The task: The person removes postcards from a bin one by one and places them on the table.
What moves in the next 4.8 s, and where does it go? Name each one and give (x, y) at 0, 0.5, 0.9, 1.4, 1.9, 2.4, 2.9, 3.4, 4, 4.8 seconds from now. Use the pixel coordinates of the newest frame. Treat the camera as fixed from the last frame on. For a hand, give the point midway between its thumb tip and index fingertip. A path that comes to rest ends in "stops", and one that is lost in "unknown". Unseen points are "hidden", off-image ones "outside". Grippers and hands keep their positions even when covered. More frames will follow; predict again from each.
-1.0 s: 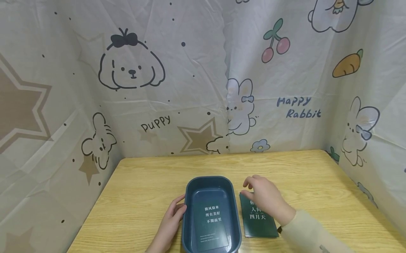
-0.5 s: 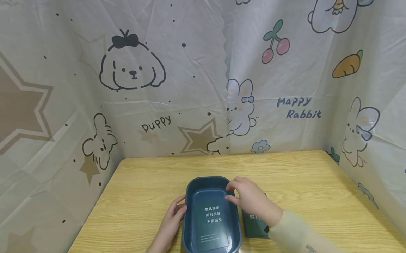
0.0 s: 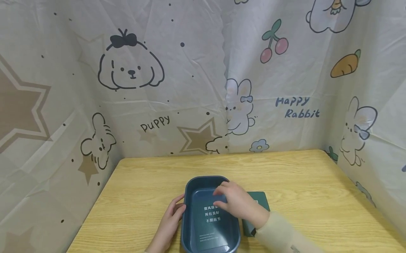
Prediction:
teal postcard with three lines of large white characters: (210, 225) (210, 225) (210, 225) (210, 225) (210, 225) (210, 225) (209, 223) (209, 220) (208, 219) (220, 198)
right hand: (210, 197) (207, 199) (207, 204) (208, 206) (209, 207) (210, 207) (209, 206) (208, 196) (208, 192) (225, 174)

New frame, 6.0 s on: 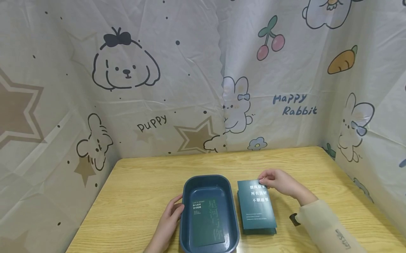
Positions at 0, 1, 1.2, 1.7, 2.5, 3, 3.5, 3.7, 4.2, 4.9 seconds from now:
right hand: (252, 180) (251, 186) (251, 187) (250, 188) (250, 188) (250, 188) (250, 188) (250, 188) (247, 183) (231, 184)

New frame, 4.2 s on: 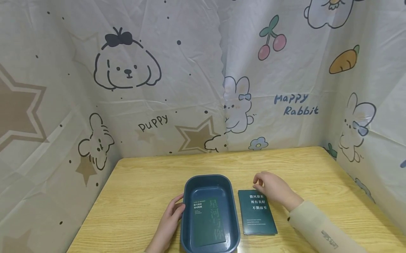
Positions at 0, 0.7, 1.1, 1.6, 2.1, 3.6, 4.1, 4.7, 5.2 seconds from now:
green postcard with small white text and outlined characters: (209, 222) (209, 222) (209, 222) (209, 222) (209, 222) (208, 221) (208, 216) (208, 211) (213, 202)
right hand: (248, 183) (232, 184) (218, 190) (206, 198) (205, 203) (206, 203) (205, 194) (207, 186) (215, 178)

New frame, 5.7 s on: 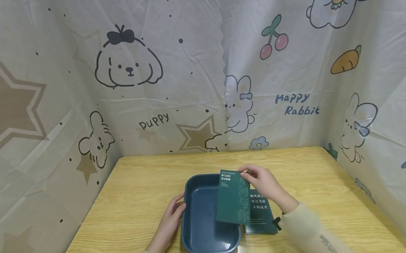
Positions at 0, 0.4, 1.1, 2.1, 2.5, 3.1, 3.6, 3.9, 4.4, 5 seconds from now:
green postcard with small white text and outlined characters: (233, 197) (249, 198) (260, 204) (258, 208) stops
right hand: (234, 172) (244, 173) (252, 180) (250, 184) (251, 186) stops

